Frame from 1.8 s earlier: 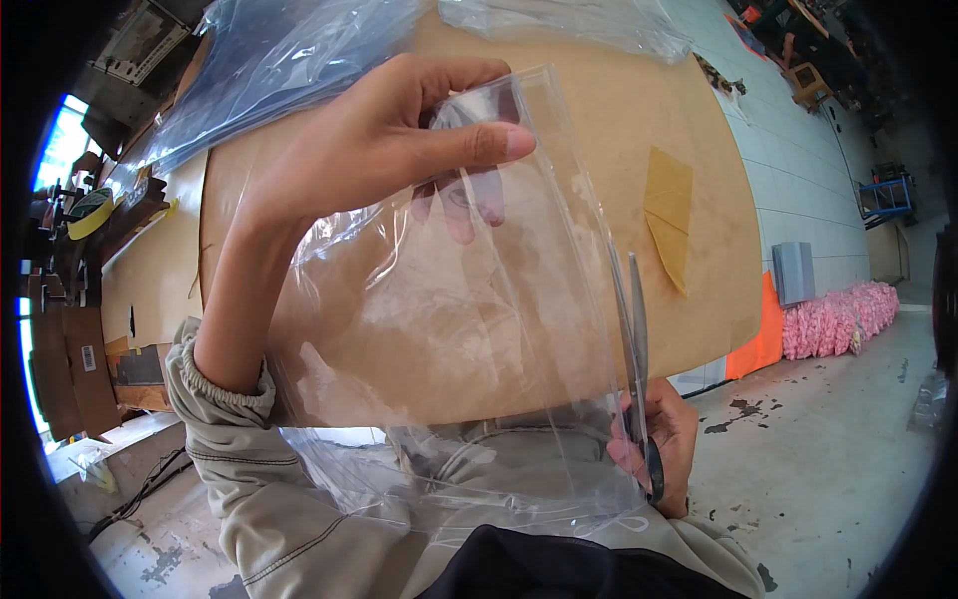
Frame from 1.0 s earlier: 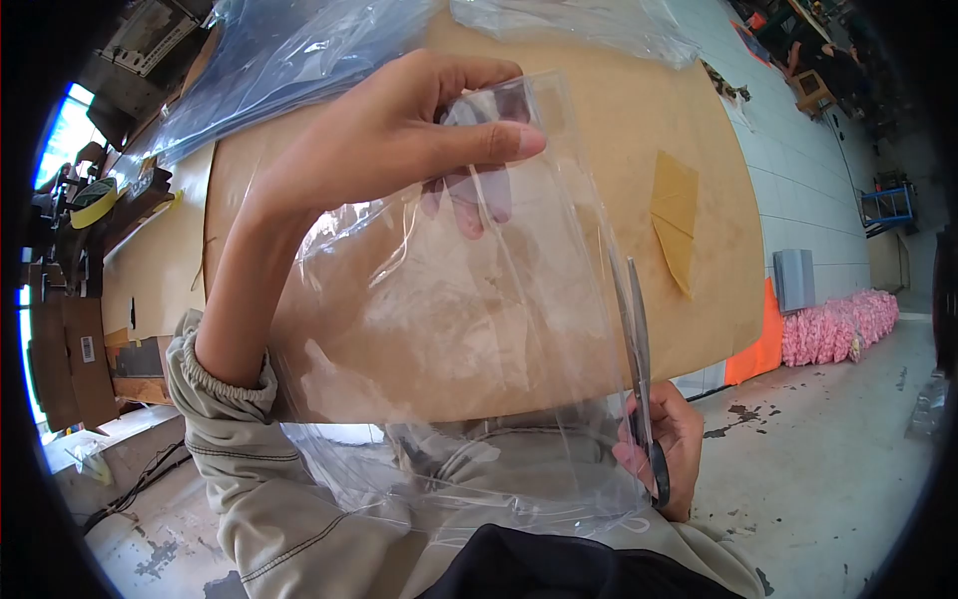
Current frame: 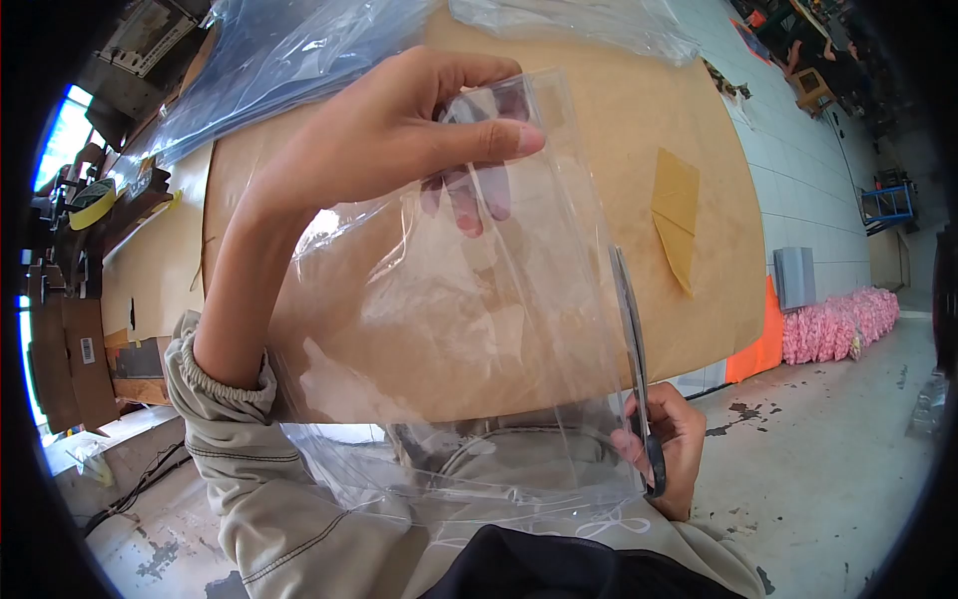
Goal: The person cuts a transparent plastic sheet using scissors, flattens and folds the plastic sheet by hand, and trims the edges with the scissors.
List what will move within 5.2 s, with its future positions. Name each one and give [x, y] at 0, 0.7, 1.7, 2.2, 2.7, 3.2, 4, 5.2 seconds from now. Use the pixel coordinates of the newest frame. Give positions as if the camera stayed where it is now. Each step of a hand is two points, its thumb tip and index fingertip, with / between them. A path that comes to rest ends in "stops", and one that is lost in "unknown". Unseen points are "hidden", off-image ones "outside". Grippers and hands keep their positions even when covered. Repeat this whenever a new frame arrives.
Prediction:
transparent plastic sheet: [464, 334] [458, 327] [469, 347] [477, 358] [471, 356] [446, 315] [439, 326] [401, 306]
black-handled scissors: [638, 382] [632, 376] [634, 364] [652, 354] [654, 335] [751, 343] [691, 371] [651, 443]
left hand: [543, 151]/[538, 112] [547, 151]/[545, 123] [573, 213]/[565, 178] [592, 250]/[586, 195] [588, 250]/[578, 197] [490, 176]/[513, 78] [546, 241]/[559, 223] [564, 417]/[579, 398]
right hand: [604, 434]/[626, 407] [602, 434]/[616, 399] [592, 424]/[612, 394] [602, 420]/[627, 381] [604, 398]/[631, 363] [709, 382]/[708, 329] [627, 426]/[652, 391] [616, 495]/[623, 454]

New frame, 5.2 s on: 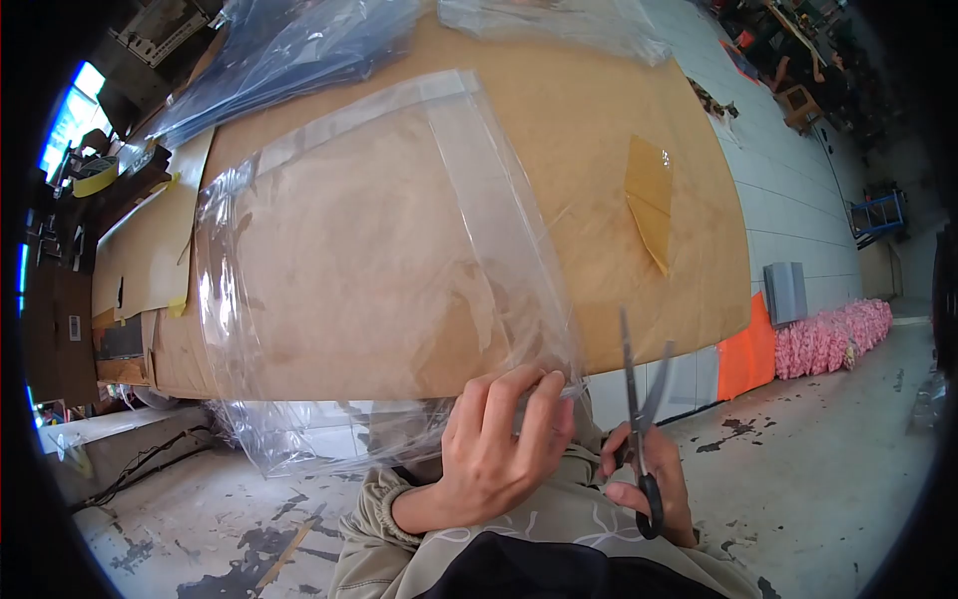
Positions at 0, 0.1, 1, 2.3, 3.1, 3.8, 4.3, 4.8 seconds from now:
black-handled scissors: [638, 434] [623, 437] [606, 430] [604, 417] [603, 413] [605, 412] [607, 411] [600, 397]
left hand: [541, 403]/[555, 375] [540, 400]/[560, 381] [549, 396]/[572, 384] [554, 412]/[581, 383] [551, 416]/[581, 380] [549, 423]/[581, 381] [548, 420]/[583, 379] [556, 435]/[591, 407]
right hand: [602, 491]/[608, 449] [589, 492]/[597, 455] [580, 485]/[588, 454] [576, 480]/[590, 444] [574, 477]/[590, 447] [578, 477]/[591, 450] [579, 472]/[593, 443] [577, 456]/[583, 422]

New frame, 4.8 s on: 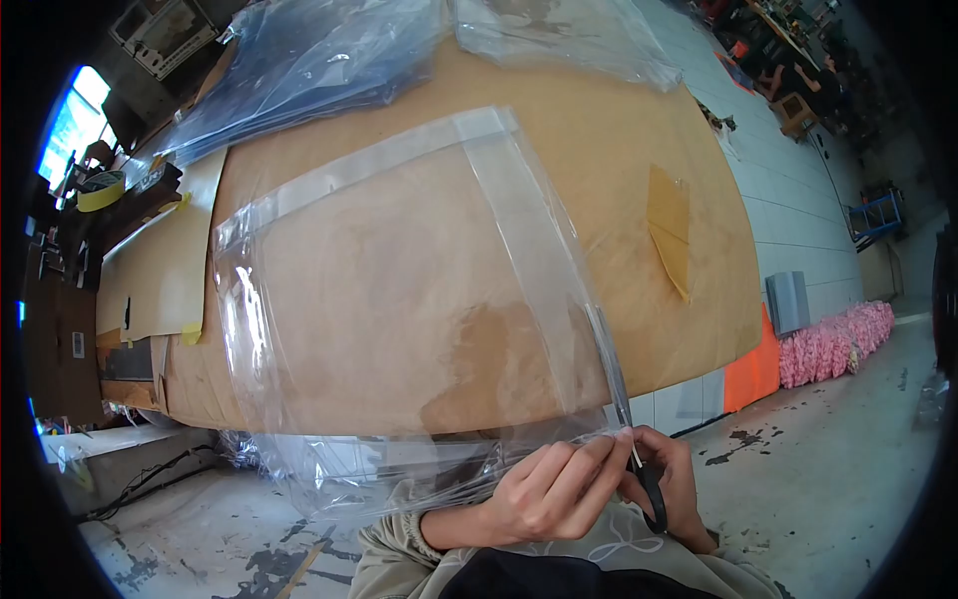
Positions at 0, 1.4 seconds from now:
left hand: [587, 458]/[622, 431] [592, 477]/[636, 447]

